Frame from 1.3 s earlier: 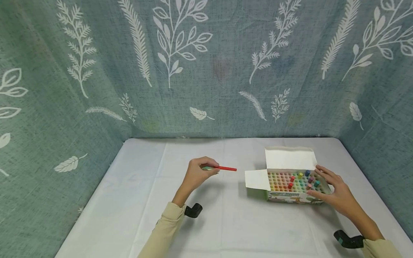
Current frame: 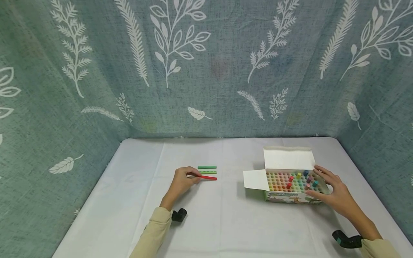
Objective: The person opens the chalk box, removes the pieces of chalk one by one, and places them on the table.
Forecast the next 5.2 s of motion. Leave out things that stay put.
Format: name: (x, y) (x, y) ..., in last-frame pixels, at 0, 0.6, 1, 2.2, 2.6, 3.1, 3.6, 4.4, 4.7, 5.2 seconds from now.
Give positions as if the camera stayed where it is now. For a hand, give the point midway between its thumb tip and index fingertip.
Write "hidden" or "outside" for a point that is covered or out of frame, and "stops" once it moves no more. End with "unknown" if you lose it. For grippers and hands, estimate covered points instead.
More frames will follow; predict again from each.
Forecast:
red chalk stick: (288, 186) (288, 186) (288, 186) (288, 186) (288, 186) (288, 186) (289, 184) (289, 184) (290, 181) (280, 174)
left hand: (194, 177) (194, 179) (200, 171) (250, 164) (266, 169) (285, 184) (283, 187) (287, 179) (285, 175) (271, 170)

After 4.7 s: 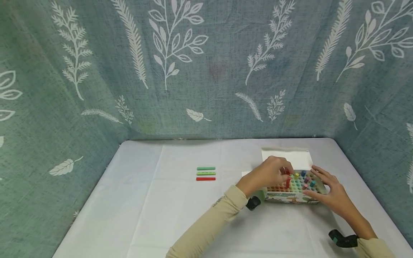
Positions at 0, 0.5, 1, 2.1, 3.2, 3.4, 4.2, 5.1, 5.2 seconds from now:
red chalk stick: (288, 181) (278, 174) (265, 172) (231, 179) (207, 182) (206, 183) stops
left hand: (282, 175) (269, 170) (254, 170) (219, 176) (194, 182) (193, 183) (191, 185) (203, 175) (207, 173)

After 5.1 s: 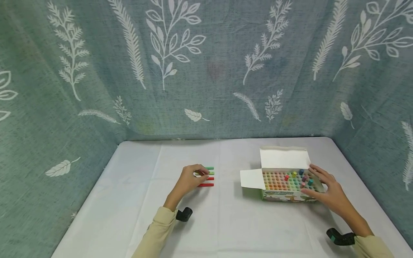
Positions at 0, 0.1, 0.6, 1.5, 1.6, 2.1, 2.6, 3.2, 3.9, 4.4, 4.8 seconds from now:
coral pink chalk stick: (286, 178) (286, 178) (286, 178) (286, 178) (286, 178) (286, 178) (286, 176) (286, 173) (283, 168) (276, 169) (268, 171)
left hand: (201, 175) (206, 173) (225, 168) (262, 171) (266, 172) (281, 175) (282, 177) (284, 170) (274, 164) (265, 166) (257, 168)

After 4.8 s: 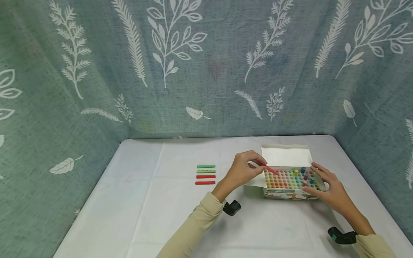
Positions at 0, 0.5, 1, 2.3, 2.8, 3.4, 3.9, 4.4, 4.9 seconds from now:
coral pink chalk stick: (270, 169) (259, 171) (247, 176) (208, 188) (204, 190) stops
left hand: (258, 166) (247, 169) (233, 172) (195, 188) (190, 190) (192, 189) (202, 180) (223, 171) (254, 168)

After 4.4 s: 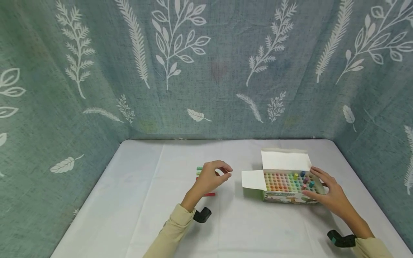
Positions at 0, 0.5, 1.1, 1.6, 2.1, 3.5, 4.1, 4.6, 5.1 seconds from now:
yellow chalk stick: (296, 176) (296, 176) (296, 176) (296, 176) (297, 173) (298, 164) (280, 156) (252, 150) (243, 154)
left hand: (224, 173) (255, 171) (281, 172) (290, 173) (290, 175) (289, 159) (269, 152) (239, 148) (229, 152)

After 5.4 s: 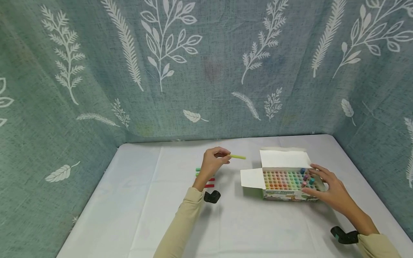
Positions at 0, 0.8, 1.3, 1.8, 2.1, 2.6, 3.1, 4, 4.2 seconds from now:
yellow chalk stick: (237, 156) (231, 163) (232, 165) stops
left hand: (223, 155) (220, 162) (218, 165) (219, 166) (222, 162) (239, 157) (261, 161) (298, 184) (298, 185)

